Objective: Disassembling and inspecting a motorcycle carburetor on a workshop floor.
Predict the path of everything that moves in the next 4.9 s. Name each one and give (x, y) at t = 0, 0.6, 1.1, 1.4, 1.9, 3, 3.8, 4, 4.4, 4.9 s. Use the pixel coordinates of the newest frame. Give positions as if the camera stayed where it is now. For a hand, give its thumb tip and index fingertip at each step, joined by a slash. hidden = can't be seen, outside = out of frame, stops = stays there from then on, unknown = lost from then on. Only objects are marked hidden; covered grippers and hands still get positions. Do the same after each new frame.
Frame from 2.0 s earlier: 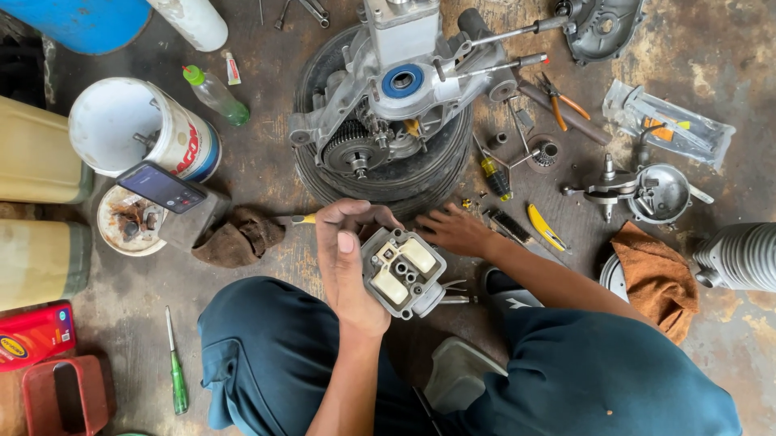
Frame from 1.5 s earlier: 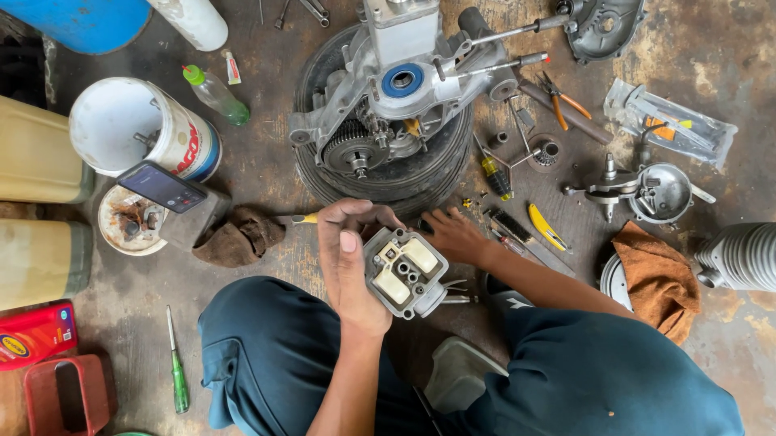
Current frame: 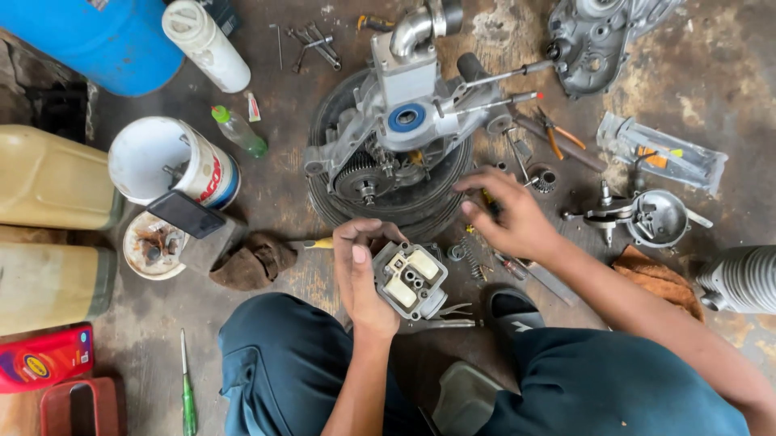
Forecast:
grey metal carburetor body: (410, 281) (423, 255) (436, 264) (455, 287) (459, 291) (464, 296) (467, 303) (466, 303) (467, 306) (467, 313)
cream plastic carburetor float: (409, 277) (427, 253) (441, 251) (456, 245) (458, 245) (467, 246) (469, 253) (470, 253) (476, 263) (482, 267)
left hand: (359, 249)/(374, 225) (372, 244)/(390, 226) (390, 237)/(409, 230) (431, 243)/(438, 230) (440, 246)/(438, 236) (445, 251)/(441, 240) (446, 256)/(446, 247) (446, 256)/(445, 249) (448, 261)/(448, 252) (453, 265)/(452, 257)
right hand: (469, 209)/(461, 191) (438, 295)/(428, 225) (452, 283)/(442, 224) (469, 277)/(456, 218) (470, 275)/(458, 220) (484, 275)/(460, 222) (493, 277)/(449, 232) (494, 277)/(449, 236) (500, 280)/(446, 252) (510, 304)/(464, 255)

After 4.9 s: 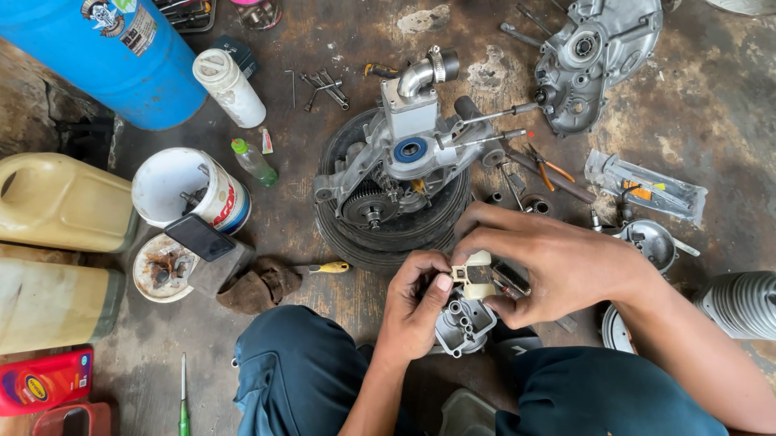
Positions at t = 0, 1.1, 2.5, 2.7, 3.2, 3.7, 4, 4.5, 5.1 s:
grey metal carburetor body: (462, 323) (458, 326) (448, 306) (447, 306) (401, 267) (384, 262) (389, 266) (398, 267) (398, 268)
cream plastic carburetor float: (474, 276) (469, 275) (500, 244) (501, 246) (476, 251) (457, 255) (477, 260) (471, 272) (470, 270)
left hand: (448, 278)/(448, 271) (445, 279)/(448, 275) (419, 271)/(419, 259) (419, 269)/(417, 260) (351, 244)/(371, 227) (371, 254)/(363, 229) (380, 258)/(368, 234) (395, 258)/(381, 238) (397, 259)/(383, 238)
right hand: (500, 310)/(458, 264) (496, 304)/(460, 261) (476, 266)/(473, 255) (478, 270)/(477, 255) (455, 260)/(455, 250) (449, 264)/(449, 256) (468, 268)/(465, 259) (463, 278)/(461, 273) (471, 281)/(468, 258)

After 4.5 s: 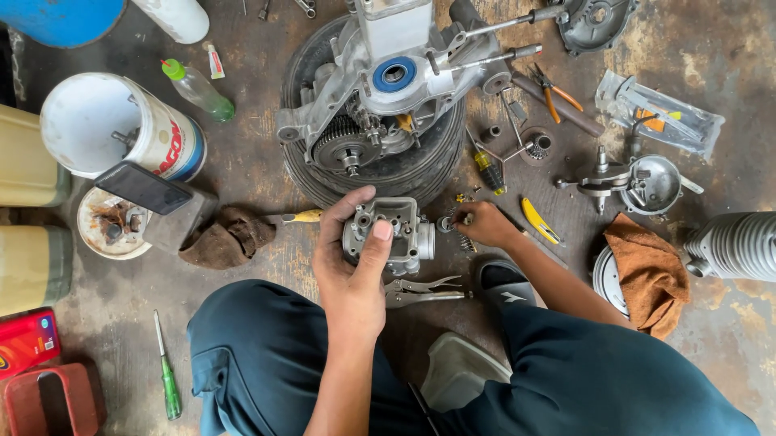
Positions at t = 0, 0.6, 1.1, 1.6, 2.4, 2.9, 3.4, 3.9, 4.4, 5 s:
grey metal carburetor body: (390, 234) (391, 235) (392, 234) (394, 234) (394, 235) (394, 234) (389, 235) (387, 240) (387, 240) (464, 281)
cream plastic carburetor float: (466, 219) (464, 219) (454, 227) (450, 226) (443, 221) (434, 217) stops
left hand: (387, 224)/(368, 196) (390, 225)/(371, 197) (389, 224)/(373, 196) (393, 223)/(375, 197) (395, 224)/(376, 196) (394, 225)/(375, 198) (390, 225)/(371, 200) (387, 230)/(366, 202) (389, 238)/(366, 205) (487, 293)/(453, 234)
right hand: (458, 227)/(455, 220) (466, 229)/(463, 204) (454, 243)/(448, 202) (450, 242)/(445, 202) (446, 241)/(445, 203) (455, 202)/(456, 196) (446, 205)/(456, 197) (427, 231)/(438, 219) (451, 193)/(456, 186) (512, 351)/(507, 207)

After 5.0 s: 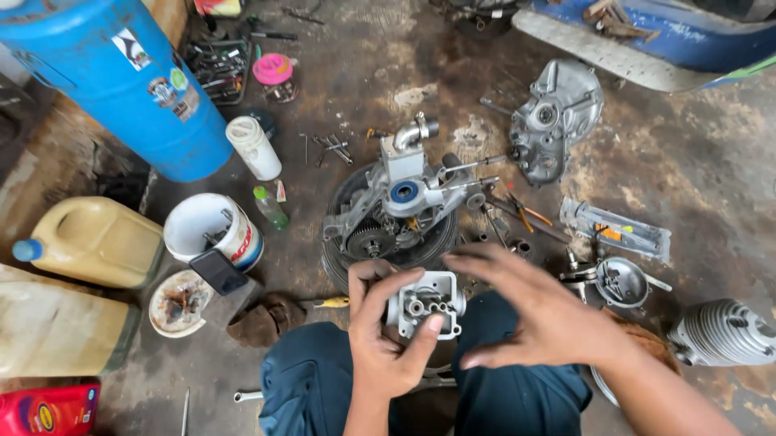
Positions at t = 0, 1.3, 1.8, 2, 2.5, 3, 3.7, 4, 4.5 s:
grey metal carburetor body: (427, 306) (454, 288) (450, 276) (449, 270) (450, 271) (438, 258) (371, 313) (340, 315) (490, 329)
left hand: (443, 316)/(418, 275) (395, 279)/(401, 275) (438, 278)/(426, 233) (448, 305)/(438, 255) (446, 312)/(440, 265) (417, 248)/(398, 230) (329, 313)/(356, 284) (298, 317)/(323, 292) (464, 311)/(477, 304)
right hand: (466, 365)/(450, 259) (458, 325)/(469, 257) (455, 313)/(468, 254) (456, 301)/(479, 265) (451, 295)/(484, 269) (456, 295)/(464, 244) (500, 250)/(499, 244) (509, 250)/(507, 247) (542, 252)/(541, 245)

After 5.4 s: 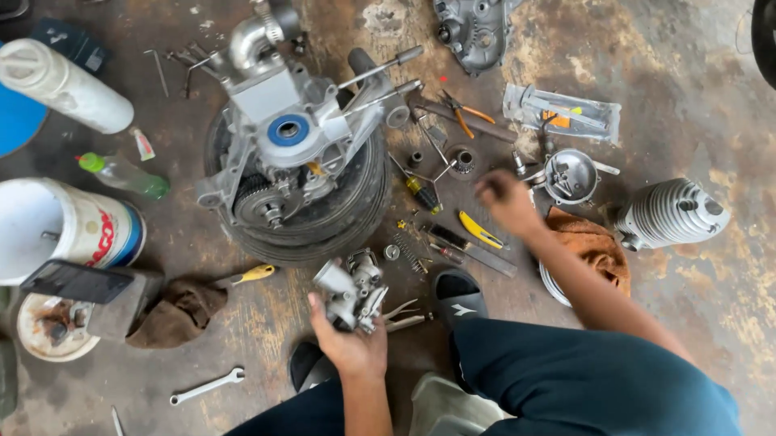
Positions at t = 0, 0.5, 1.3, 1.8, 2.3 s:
grey metal carburetor body: (352, 292) (337, 308) (433, 306) (411, 312) (407, 319)
black and yellow screwdriver: (418, 189) (419, 187) outside (702, 288) (585, 347)
left hand: (309, 294)/(335, 261) (294, 312)/(323, 287) (379, 303)/(412, 269) (352, 314)/(392, 274) (341, 319)/(390, 281)
right hand: (481, 190)/(479, 185) (420, 211)/(437, 189) outside (646, 310)/(570, 259) (492, 375)/(481, 348)

